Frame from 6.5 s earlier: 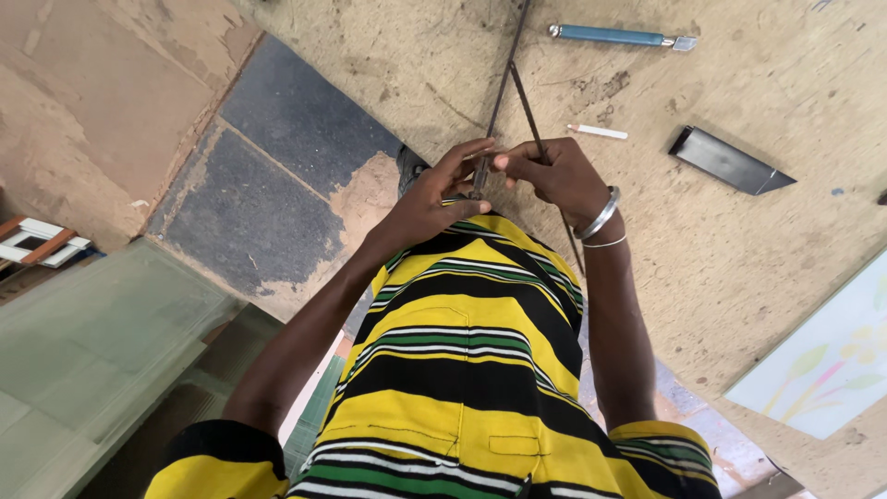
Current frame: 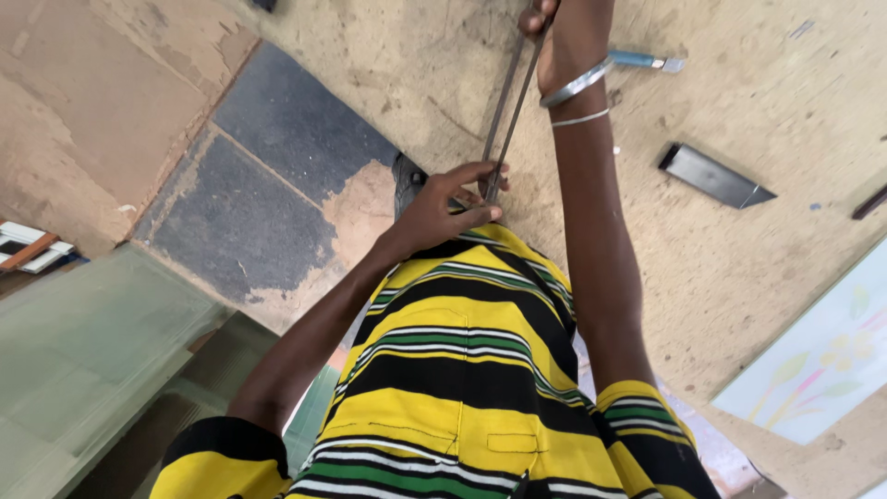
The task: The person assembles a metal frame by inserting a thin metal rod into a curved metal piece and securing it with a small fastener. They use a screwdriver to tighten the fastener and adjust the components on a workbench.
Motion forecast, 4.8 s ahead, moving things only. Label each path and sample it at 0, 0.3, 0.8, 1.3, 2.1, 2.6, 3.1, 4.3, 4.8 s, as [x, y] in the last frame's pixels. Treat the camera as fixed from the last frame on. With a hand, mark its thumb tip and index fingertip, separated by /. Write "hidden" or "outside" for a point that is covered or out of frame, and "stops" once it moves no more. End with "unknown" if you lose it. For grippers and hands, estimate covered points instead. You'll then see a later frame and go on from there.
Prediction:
dark metal hacksaw frame: [504, 90] [524, 193] [535, 272] [548, 240] outside outside outside outside outside
thin hacksaw blade: hidden [537, 188] [546, 287] [558, 251] [536, 6] outside outside outside outside
left hand: [495, 215]/[504, 168] [498, 286]/[502, 296] [497, 366]/[500, 382] [510, 339]/[514, 355] [502, 173]/[513, 184] [506, 177]/[514, 188] [508, 178]/[522, 178] [507, 156]/[524, 162] [512, 159]/[524, 169]

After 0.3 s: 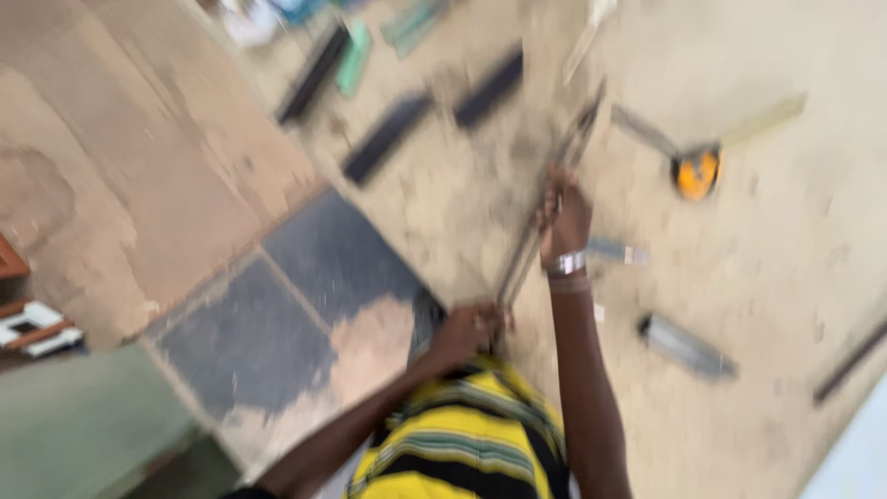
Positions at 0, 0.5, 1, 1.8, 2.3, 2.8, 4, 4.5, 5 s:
dark metal hacksaw frame: [532, 233] [542, 307] [555, 277] [551, 54] [556, 35] [549, 42] [544, 51] [541, 59] [542, 60]
thin hacksaw blade: [545, 229] [552, 321] [564, 288] [546, 76] [579, 69] [571, 46] [567, 50] [555, 50] [555, 53]
left hand: [508, 319]/[511, 329] [506, 397]/[508, 413] [519, 370]/[522, 386] [515, 217]/[524, 226] [518, 221]/[525, 230] [520, 221]/[532, 221] [519, 202]/[534, 207] stops
right hand: [574, 176]/[550, 168] [583, 287]/[560, 278] [578, 313]/[561, 302] [525, 230]/[523, 213] [526, 228]/[529, 213] [533, 224]/[519, 182] [534, 194]/[520, 179] stops

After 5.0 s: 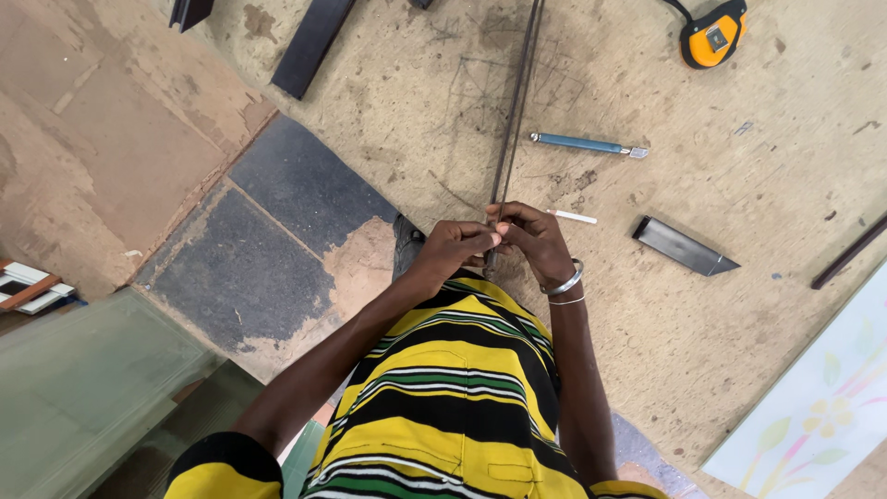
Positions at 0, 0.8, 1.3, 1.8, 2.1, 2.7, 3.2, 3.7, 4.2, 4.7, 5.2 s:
dark metal hacksaw frame: [510, 114] [511, 115] [512, 119] [512, 116] [511, 122] [507, 139] [511, 135] [513, 165] [515, 185] [506, 183] [508, 181]
thin hacksaw blade: [521, 108] [524, 115] [536, 118] [523, 111] [512, 117] [507, 114] [553, 166] [619, 198] [616, 196] [550, 194] [496, 192]
small metal pin: hidden hidden hidden [507, 226] [509, 229] hidden hidden hidden hidden hidden [521, 280]
left hand: [493, 236]/[503, 239] [492, 238]/[501, 239] [488, 236]/[497, 238] [483, 238]/[498, 237] [484, 238]/[495, 234] [479, 210]/[496, 218] [519, 248]/[518, 263] [525, 317]/[531, 281] [512, 319]/[533, 282] [511, 303]/[528, 257] [512, 302]/[527, 240]
right hand: [502, 227]/[492, 211] [507, 247]/[492, 212] [499, 245]/[494, 217] [493, 243]/[489, 204] [496, 243]/[491, 209] [490, 238]/[486, 206] [526, 241]/[509, 224] [584, 244]/[588, 241] [570, 250]/[588, 244] [553, 252]/[552, 255] [522, 284]/[520, 275]

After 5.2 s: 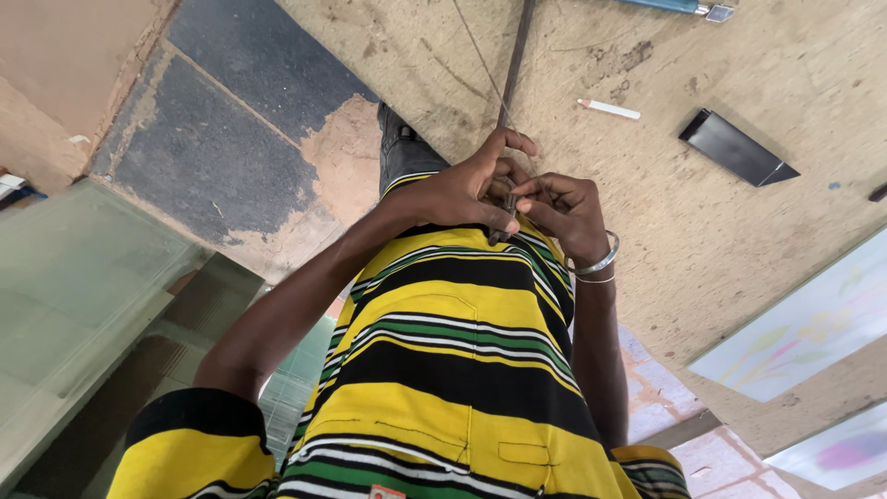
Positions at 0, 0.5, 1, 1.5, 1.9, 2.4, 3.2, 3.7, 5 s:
dark metal hacksaw frame: [514, 69] [512, 72] [511, 72] [516, 59] [524, 85] [515, 71] [510, 75] [515, 72] [516, 71]
thin hacksaw blade: [493, 86] [529, 88] [533, 88] [511, 81] [529, 79] [543, 79] [533, 81] [550, 81] [564, 65]
left hand: [515, 231]/[534, 151] [513, 227]/[527, 160] [512, 217]/[524, 159] [503, 213]/[514, 116] [504, 203]/[524, 114] [508, 217]/[525, 125] [510, 216]/[504, 176] [503, 185]/[503, 174] [503, 183]/[516, 158]
right hand: [523, 205]/[519, 194] [523, 199]/[521, 193] [522, 197]/[521, 191] [514, 193]/[514, 187] [507, 188]/[507, 182] [514, 191]/[517, 183] [512, 189]/[515, 182] [535, 176]/[523, 172] [546, 101]/[547, 127]

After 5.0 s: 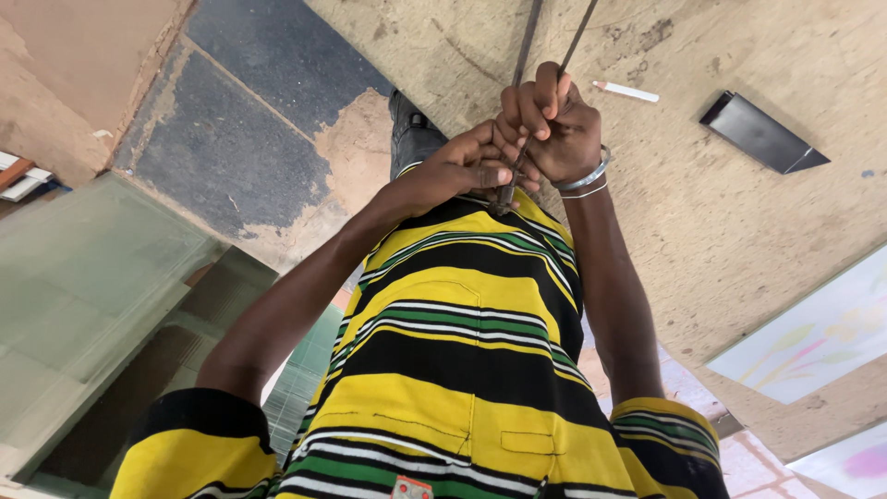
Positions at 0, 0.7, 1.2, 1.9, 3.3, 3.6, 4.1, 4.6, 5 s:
thin hacksaw blade: [571, 50] [557, 54] [544, 52] [550, 53] stops
right hand: [553, 88]/[555, 114] [541, 101]/[545, 123] [526, 124]/[532, 133] [530, 132]/[535, 135] [534, 115]/[529, 130] [547, 97]/[521, 128] [535, 105]/[529, 124] [528, 104]/[529, 123] [525, 108]/[533, 122]

